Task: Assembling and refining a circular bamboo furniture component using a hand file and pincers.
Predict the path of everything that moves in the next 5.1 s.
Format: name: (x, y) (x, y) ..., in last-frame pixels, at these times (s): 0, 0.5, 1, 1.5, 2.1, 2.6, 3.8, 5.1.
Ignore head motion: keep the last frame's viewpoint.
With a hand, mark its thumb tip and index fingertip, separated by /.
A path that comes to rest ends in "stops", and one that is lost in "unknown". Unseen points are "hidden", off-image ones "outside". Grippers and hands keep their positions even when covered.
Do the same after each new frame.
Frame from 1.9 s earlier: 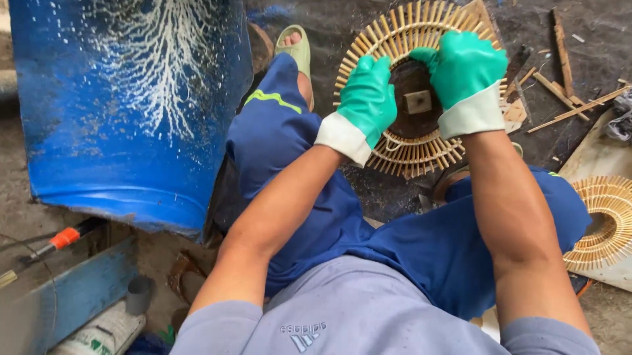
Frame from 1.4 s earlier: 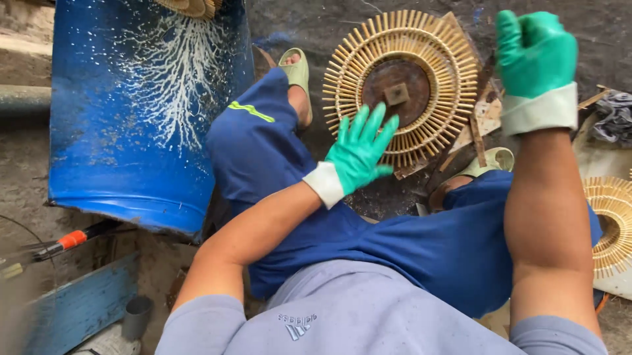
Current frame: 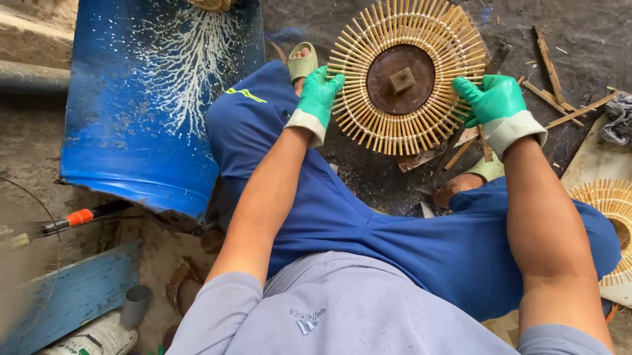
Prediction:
round spoked bamboo ring: (407, 77) (411, 76) (406, 90) (403, 71) (422, 81) (423, 79) (415, 105) (422, 104)
dark brown wooden disc: (401, 80) (407, 79) (406, 89) (428, 78) (415, 87) (418, 82) (414, 113) (416, 111)
left hand: (343, 75)/(343, 66) (415, 121)/(441, 49) (405, 121)/(408, 66) (398, 77)/(397, 68) (354, 54)/(356, 68) (369, 76)/(346, 79) (423, 102)/(419, 41) (415, 104)/(399, 51)
right hand: (456, 80)/(462, 94) (458, 81)/(466, 95) (492, 90)/(508, 105) (500, 76)/(498, 74) (493, 81)/(487, 86) (503, 68)/(499, 67) (445, 65)/(466, 77) (456, 71)/(480, 85)

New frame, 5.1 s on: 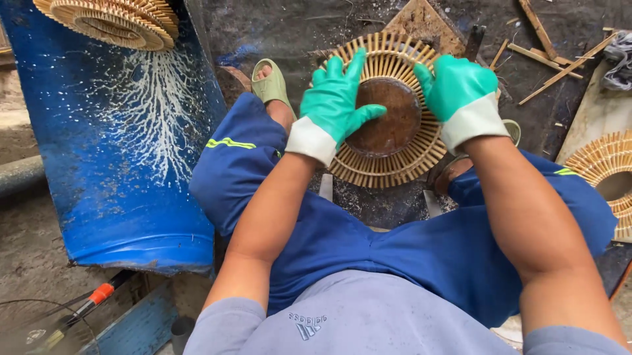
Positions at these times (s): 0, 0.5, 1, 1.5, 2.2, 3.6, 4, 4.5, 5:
round spoked bamboo ring: (387, 110) (391, 115) (379, 91) (379, 89) (382, 85) (385, 89) stops
dark brown wooden disc: (382, 117) (389, 122) (379, 95) (377, 89) (382, 77) (385, 83) stops
long flat metal file tool: (473, 45) (473, 45) (473, 45) (470, 98) (512, 350) (525, 340) (597, 320) (512, 303) (502, 282)
left hand: (378, 114)/(350, 59) (390, 116)/(372, 47) (378, 123)/(371, 56) (378, 118)/(379, 60) (383, 117)/(393, 57) (384, 122)/(401, 71) (383, 120)/(395, 69) (385, 121)/(393, 60) (378, 124)/(401, 67)
right hand: (417, 68)/(447, 78) (406, 58)/(436, 61) (454, 116)/(464, 115) (458, 112)/(456, 119) (485, 169)/(486, 156) (437, 160)/(440, 147) (534, 162)/(526, 149) (466, 178)/(455, 156) (465, 184)/(456, 164)

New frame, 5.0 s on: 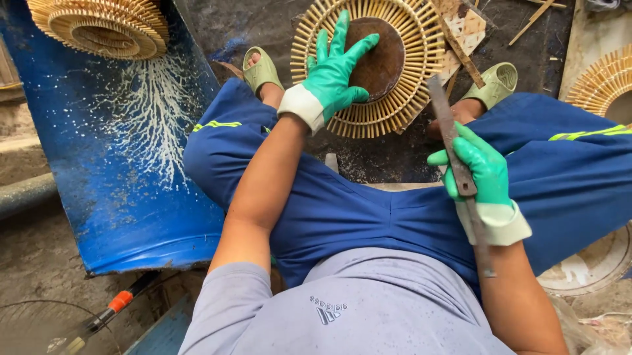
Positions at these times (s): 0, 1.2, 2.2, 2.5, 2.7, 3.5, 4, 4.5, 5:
round spoked bamboo ring: (367, 62) (362, 50) (366, 52) (367, 49) (367, 51) (365, 58) (364, 64) (355, 52) (357, 54)
dark brown wooden disc: (365, 58) (360, 44) (366, 48) (365, 45) (365, 48) (361, 57) (360, 64) (353, 47) (355, 49)
long flat metal file tool: (459, 170) (521, 158) (456, 168) (455, 160) (452, 163) (503, 117) (522, 32) (500, 130) (502, 128)
left hand: (365, 98)/(378, 35) (363, 87)/(368, 25) (359, 88)/(380, 36) (374, 87)/(372, 20) (369, 89)/(378, 23) (330, 67)/(298, 26) (345, 66)/(305, 30) (361, 85)/(351, 20) (355, 85)/(359, 24)
right hand: (461, 141)/(449, 124) (529, 113)/(511, 114) (465, 130)/(445, 118) (466, 129)/(445, 125) (463, 132)/(443, 124) (519, 100)/(538, 57) (484, 28)/(480, 21) (442, 109)/(441, 91) (450, 109)/(446, 91)

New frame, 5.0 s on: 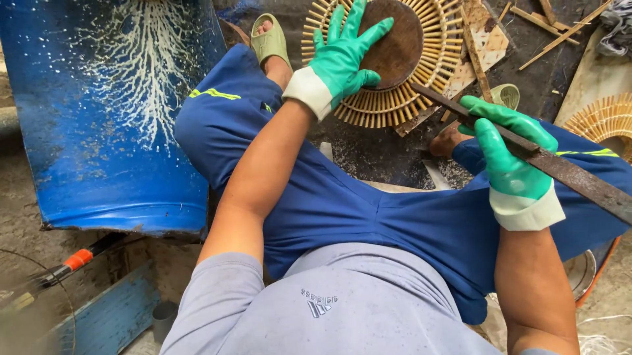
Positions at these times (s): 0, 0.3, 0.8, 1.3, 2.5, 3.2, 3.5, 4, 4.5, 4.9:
round spoked bamboo ring: (382, 49) (380, 49) (383, 43) (387, 51) (409, 65) (403, 51) (403, 47) (401, 51) (399, 46) (401, 46)
dark brown wooden disc: (381, 43) (379, 41) (382, 35) (390, 51) (408, 65) (403, 49) (403, 45) (401, 50) (399, 44) (401, 45)
long flat metal file tool: (528, 152) (528, 148) (533, 141) (459, 48) (596, 132) (498, 161) (497, 158) (488, 149) stops
left hand: (374, 82)/(390, 18) (376, 80)/(388, 22) (371, 75)/(387, 21) (320, 15)/(319, 37) (412, 67)/(418, 42) (403, 99)/(440, 12) (399, 94)/(444, 8) (416, 84)/(445, 18) (411, 90)/(442, 9) (418, 89)/(444, 14)
right hand: (479, 124)/(478, 105) (476, 117)/(481, 104) (489, 115)/(490, 107) (428, 60)/(433, 38) outside/(600, 86) (516, 140)/(507, 124) (514, 139)/(505, 125) (500, 129)/(489, 118) stops

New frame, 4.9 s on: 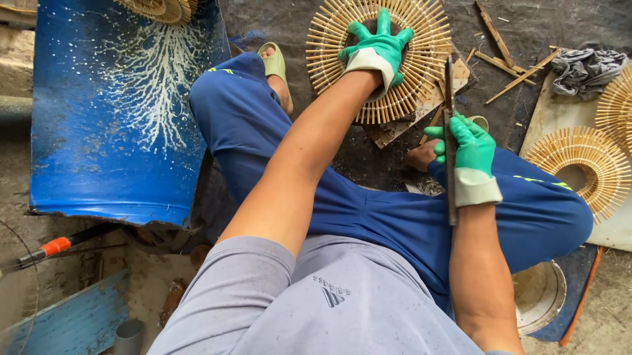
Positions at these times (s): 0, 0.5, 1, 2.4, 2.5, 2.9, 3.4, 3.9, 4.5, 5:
left hand: (392, 87)/(411, 31) (384, 84)/(412, 29) (390, 77)/(407, 17) (391, 89)/(411, 28) (393, 86)/(410, 29) (390, 83)/(413, 31) (387, 91)/(410, 29) (389, 87)/(416, 34) (384, 93)/(409, 32) (386, 91)/(410, 37)

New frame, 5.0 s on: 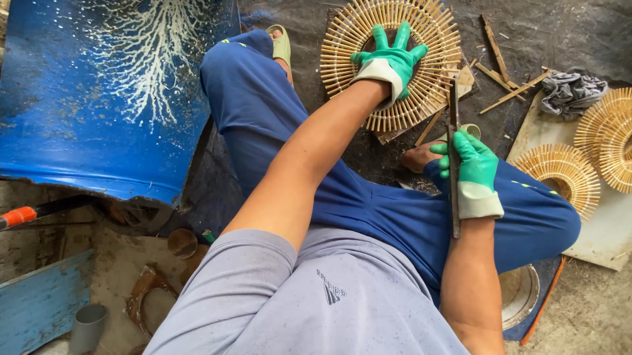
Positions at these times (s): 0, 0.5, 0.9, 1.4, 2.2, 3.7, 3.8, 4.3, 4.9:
left hand: (397, 96)/(426, 46) (389, 102)/(423, 48) (398, 103)/(421, 51) (395, 101)/(409, 34) (399, 86)/(406, 32) (392, 85)/(413, 43) (391, 89)/(411, 41) (393, 88)/(408, 35) (388, 85)/(411, 38)

